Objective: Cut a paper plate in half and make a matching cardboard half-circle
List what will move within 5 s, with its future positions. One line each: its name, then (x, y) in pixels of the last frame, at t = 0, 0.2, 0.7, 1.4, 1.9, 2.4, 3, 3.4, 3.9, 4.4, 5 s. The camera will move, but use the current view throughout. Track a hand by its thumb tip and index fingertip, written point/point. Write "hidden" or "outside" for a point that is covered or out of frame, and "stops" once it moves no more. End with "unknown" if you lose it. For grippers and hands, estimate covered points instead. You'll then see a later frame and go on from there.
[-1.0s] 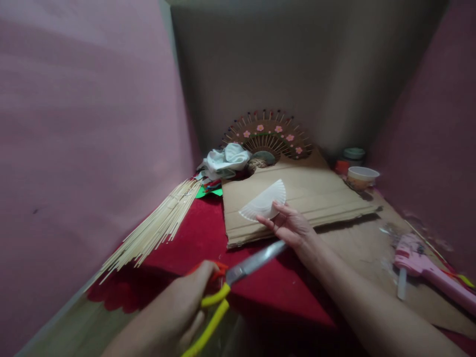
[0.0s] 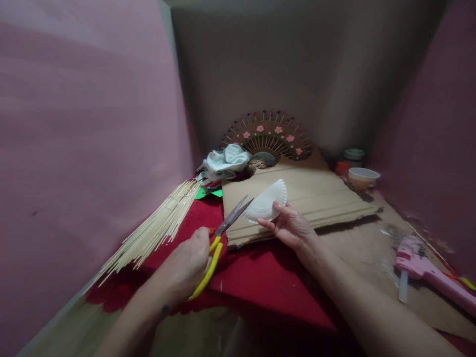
left hand: (215, 250)/(210, 251) (212, 252)/(210, 255) (212, 253)/(211, 255) (211, 254)/(210, 257) (210, 256)/(210, 258) (206, 256)/(208, 257) unknown
right hand: (274, 203)/(276, 198) (274, 203)/(276, 198) (272, 203)/(274, 199) (273, 204)/(274, 198) (272, 204)/(273, 198) (272, 205)/(273, 196) (271, 205)/(271, 198) (267, 209)/(267, 201) stops

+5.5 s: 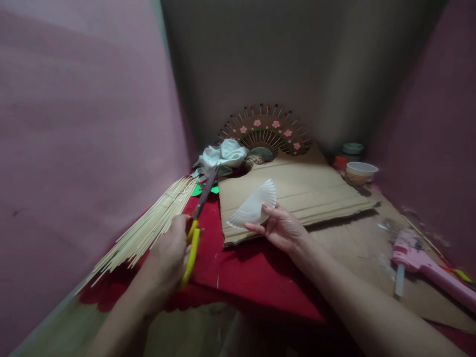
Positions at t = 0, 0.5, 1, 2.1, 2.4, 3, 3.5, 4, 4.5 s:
scissors with yellow and red handles: (196, 218) (211, 209) (207, 218) (225, 223) (225, 225) (194, 213) (195, 213) (194, 213) (196, 225)
white paper plate half: (254, 206) (247, 215) (244, 222) (254, 213) (254, 214) (253, 205) (242, 203) (259, 199) (253, 204)
left hand: (203, 237)/(198, 231) (227, 229)/(215, 222) (210, 235)/(206, 228) (218, 237)/(213, 241) (218, 238)/(213, 241) (199, 220)/(185, 223) stops
right hand: (263, 207)/(264, 200) (260, 210)/(256, 204) (259, 207)/(256, 205) (262, 201)/(260, 202) (261, 202)/(259, 202) (266, 210)/(274, 210) (259, 225)/(248, 205) (270, 205)/(269, 189) (265, 207)/(265, 200)

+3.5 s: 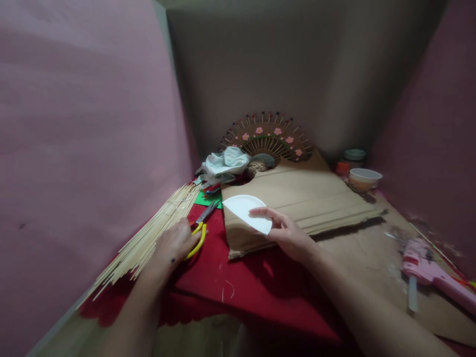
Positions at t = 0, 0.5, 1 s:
scissors with yellow and red handles: (199, 222) (198, 222) (201, 235)
white paper plate half: (247, 212) (263, 207) (257, 212)
right hand: (264, 234)/(253, 214) (275, 214)/(273, 197) (270, 215)/(270, 209)

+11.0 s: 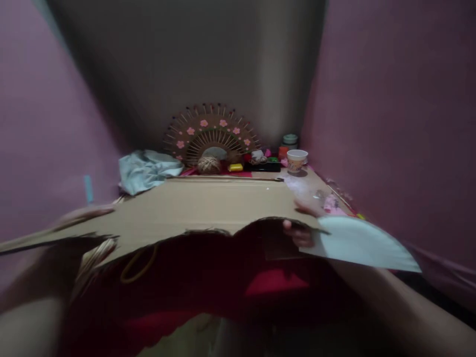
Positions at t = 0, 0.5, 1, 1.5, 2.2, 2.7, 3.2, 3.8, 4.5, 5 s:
white paper plate half: hidden (403, 337) (272, 270) (226, 234) (215, 238) (220, 240) (220, 240) (219, 239) (214, 239) (199, 254)
light blue pen: hidden (129, 219) (175, 180) (181, 196) (198, 194) (213, 216) (214, 216) (213, 214) (204, 206) (203, 212)

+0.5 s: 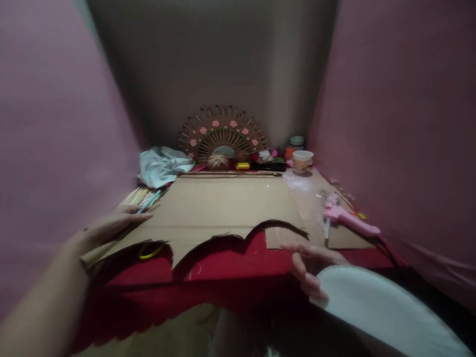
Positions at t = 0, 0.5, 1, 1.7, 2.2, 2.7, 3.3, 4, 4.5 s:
white paper plate half: (383, 309) (271, 251) (232, 224) (222, 224) (226, 227) (226, 227) (225, 226) (221, 225) (207, 237)
light blue pen: (150, 202) (189, 172) (193, 186) (208, 185) (221, 205) (222, 206) (221, 204) (213, 196) (212, 201)
left hand: (161, 211)/(161, 213) (183, 184)/(183, 179) (193, 199)/(195, 200) (204, 196)/(207, 196) (220, 224)/(219, 217) (220, 225)/(218, 218) (219, 222)/(219, 216) (216, 214)/(218, 213) (213, 215)/(213, 215)
right hand: (303, 248)/(285, 249) (248, 198)/(243, 205) (231, 192)/(228, 192) (228, 231)/(222, 212) (241, 224)/(231, 212) (239, 229)/(230, 222) (237, 232)/(229, 218) (236, 232)/(229, 218) (229, 229)/(217, 228)

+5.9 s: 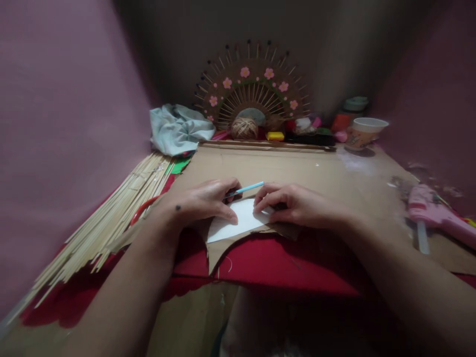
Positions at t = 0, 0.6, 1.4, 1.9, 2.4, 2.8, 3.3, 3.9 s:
light blue pen: (248, 188) (248, 188) (249, 188) (247, 189) (248, 189) (245, 189) (222, 158) (212, 150)
left hand: (240, 219)/(238, 200) (239, 220)/(238, 201) (240, 220)/(238, 201) (240, 220)/(238, 201) (239, 221)/(239, 201) (235, 219)/(241, 200) (227, 175)/(225, 176) (220, 166)/(219, 168)
right hand: (268, 219)/(254, 218) (269, 221)/(256, 220) (272, 219)/(259, 220) (273, 218)/(258, 220) (243, 238)/(241, 220) (227, 285)/(225, 226) (226, 288)/(220, 232) (221, 288)/(222, 233)

